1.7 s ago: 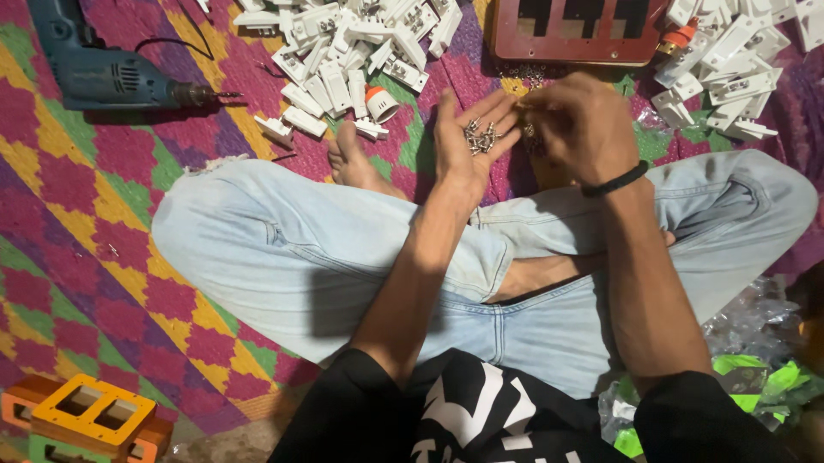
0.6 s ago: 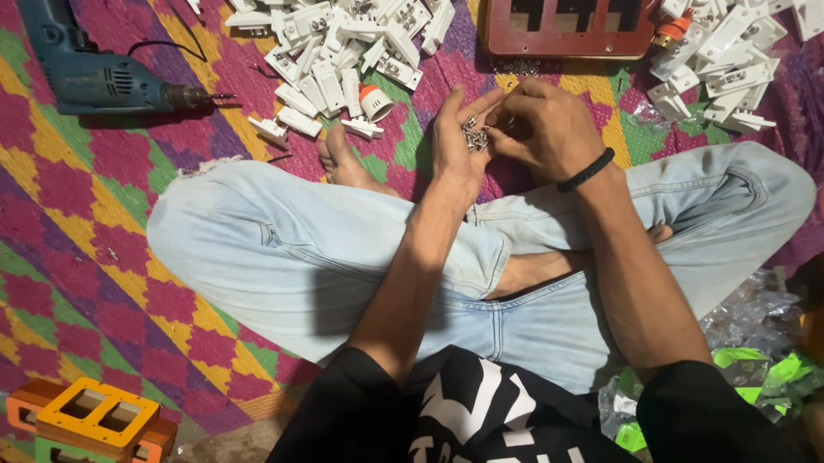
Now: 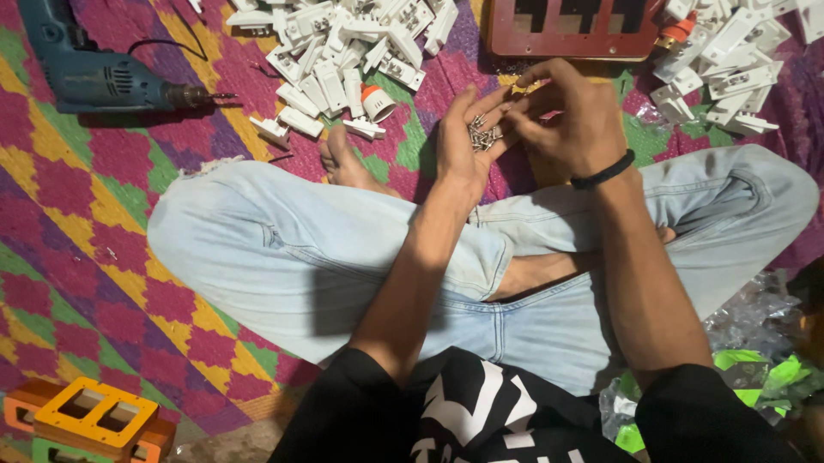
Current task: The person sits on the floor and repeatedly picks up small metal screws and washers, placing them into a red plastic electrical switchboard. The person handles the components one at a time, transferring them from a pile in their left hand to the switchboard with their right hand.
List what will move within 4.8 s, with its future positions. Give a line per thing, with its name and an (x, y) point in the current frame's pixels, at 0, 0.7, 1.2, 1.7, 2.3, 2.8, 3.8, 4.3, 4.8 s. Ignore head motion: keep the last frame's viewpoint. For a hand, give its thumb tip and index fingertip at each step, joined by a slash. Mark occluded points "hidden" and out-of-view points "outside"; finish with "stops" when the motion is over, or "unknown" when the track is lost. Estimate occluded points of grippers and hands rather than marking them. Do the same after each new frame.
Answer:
right hand: (513, 115)/(528, 87) (515, 114)/(551, 79) (524, 100)/(565, 71) (527, 83)/(566, 51) (512, 98)/(538, 69) (518, 125)/(513, 106) unknown

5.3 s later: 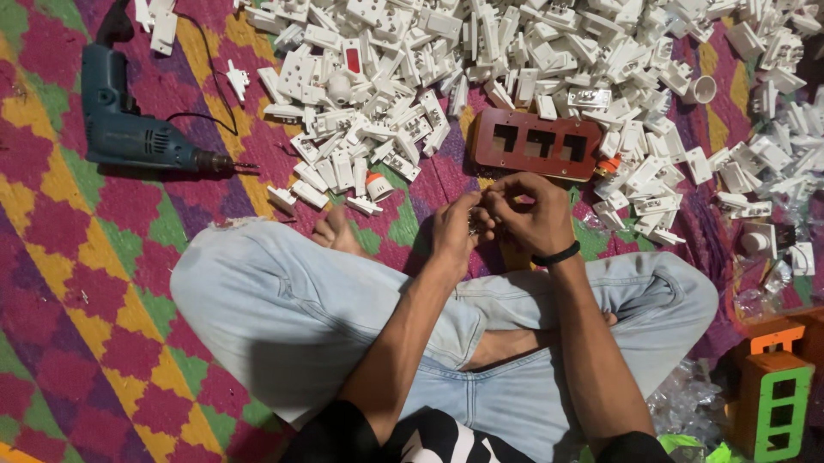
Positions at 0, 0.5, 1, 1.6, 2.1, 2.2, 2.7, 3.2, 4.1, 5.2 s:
handful of small metal screws: (475, 223) (471, 221) (469, 220) (469, 216) (469, 214) (467, 214) (462, 213) (461, 213) (463, 215) (441, 234)
left hand: (474, 194)/(488, 196) (467, 195)/(489, 190) (463, 190)/(488, 186) (464, 189)/(486, 184) (462, 182)/(491, 178) (460, 182)/(487, 178) (453, 182)/(481, 177) (450, 181)/(479, 176) (454, 182)/(488, 180) (431, 196)/(466, 190)
right hand: (494, 196)/(499, 186) (495, 195)/(501, 185) (496, 189)/(521, 183) (492, 194)/(512, 185) (511, 200)/(517, 188) (504, 197)/(513, 184) (513, 187)/(532, 172) (505, 193)/(521, 175) (477, 222)/(482, 208) (517, 203)/(519, 193)

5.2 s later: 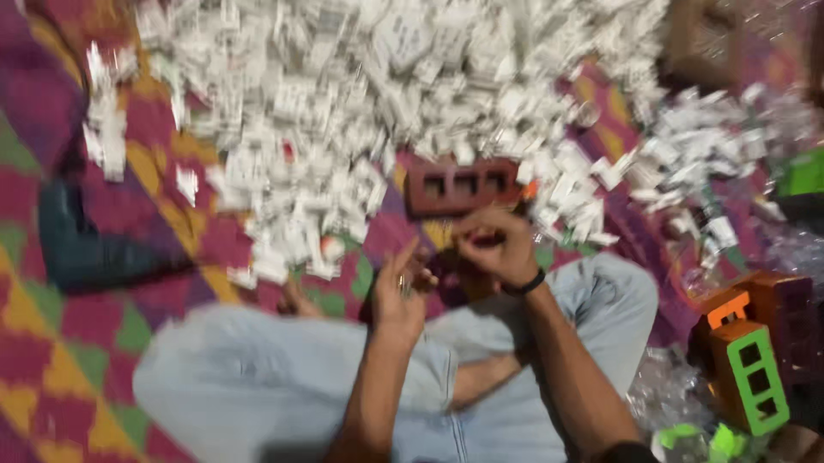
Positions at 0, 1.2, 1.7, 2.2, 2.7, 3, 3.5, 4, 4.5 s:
handful of small metal screws: (403, 283) hidden (424, 266) (426, 264) (427, 265) (429, 265) (428, 268) (418, 270) (418, 273)
left hand: (385, 250)/(418, 238) (403, 239)/(434, 228) (381, 233)/(442, 215) (387, 231)/(441, 216) (399, 230)/(443, 222) (407, 230)/(445, 223) (396, 232)/(440, 223) (386, 238)/(430, 227) (389, 239)/(428, 231)
right hand: (463, 239)/(462, 230) (450, 232)/(460, 224) (437, 267)/(429, 253) (460, 244)/(450, 230) (454, 255)/(442, 239) (448, 252)/(451, 241) (446, 248)/(446, 237) stops

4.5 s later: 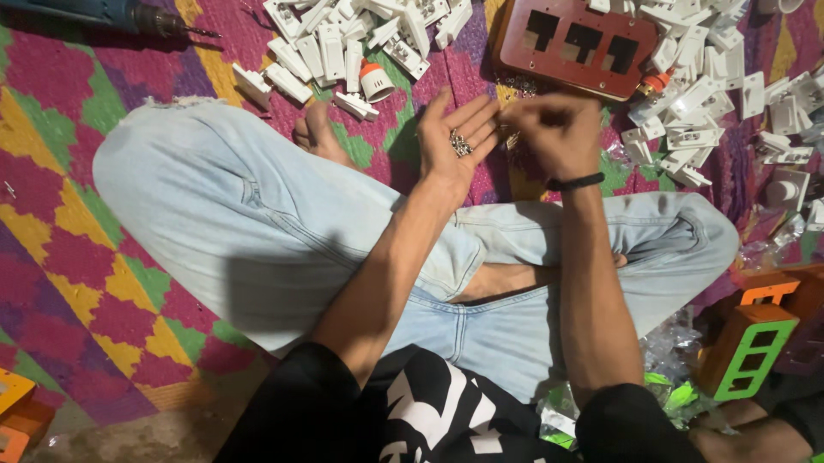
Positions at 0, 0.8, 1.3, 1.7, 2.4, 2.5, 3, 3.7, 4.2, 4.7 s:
handful of small metal screws: (460, 144) (470, 145) (466, 145) (463, 146) (466, 140) (473, 141) (476, 144) (467, 145) stops
left hand: (441, 89)/(488, 96) (453, 84)/(512, 93) (446, 86)/(499, 97) (442, 88)/(493, 97) (440, 86)/(494, 88) (444, 86)/(504, 88) (452, 86)/(512, 94) (447, 89)/(501, 97) (444, 92)/(494, 101) (444, 92)/(493, 101)
right hand: (512, 116)/(512, 112) (485, 142)/(489, 127) (518, 113)/(522, 106) (521, 116)/(520, 108) (527, 139)/(528, 120) (503, 145)/(501, 123) (505, 132)/(515, 121) (524, 113)/(527, 106) (529, 110)/(535, 102) (531, 123)/(537, 117)

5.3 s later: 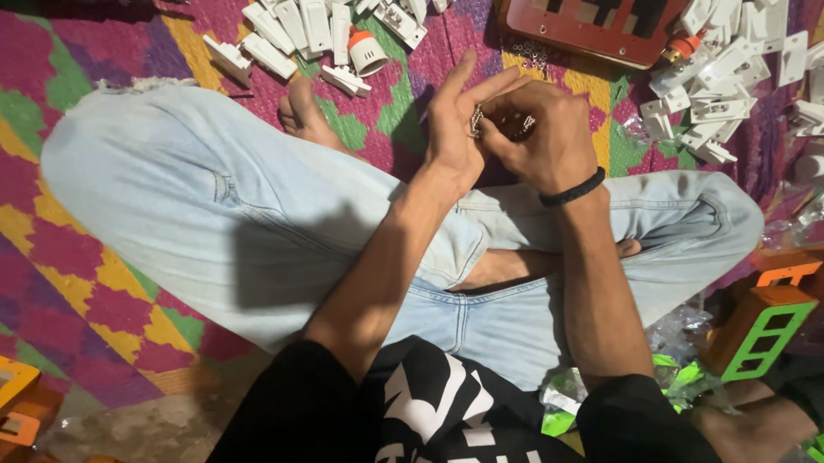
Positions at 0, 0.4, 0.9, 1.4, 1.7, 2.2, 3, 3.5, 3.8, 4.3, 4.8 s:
left hand: (460, 59)/(517, 73) (465, 58)/(523, 71) (452, 61)/(507, 67) (450, 61)/(500, 66) (445, 58)/(499, 60) (457, 60)/(513, 66) (462, 59)/(520, 64) (454, 55)/(518, 56) (457, 54)/(533, 57) (442, 61)/(471, 54) (443, 61)/(495, 62)
right hand: (487, 125)/(491, 109) (494, 120)/(501, 110) (529, 80)/(558, 66) (526, 81)/(560, 66) (548, 82)/(573, 64) (482, 128)/(488, 109) (509, 103)/(509, 88) (589, 69)/(623, 52) (534, 95)/(552, 77) (524, 83)/(555, 59) (535, 80)/(552, 70)

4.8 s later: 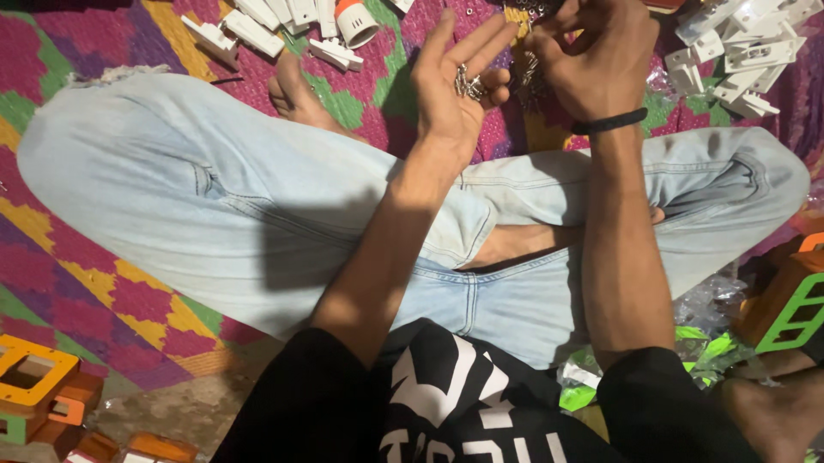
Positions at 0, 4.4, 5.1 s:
left hand: (441, 21)/(501, 17) (438, 26)/(476, 49) (462, 27)/(517, 23)
right hand: (544, 34)/(562, 21) (676, 50)/(698, 35) (530, 70)/(548, 52)

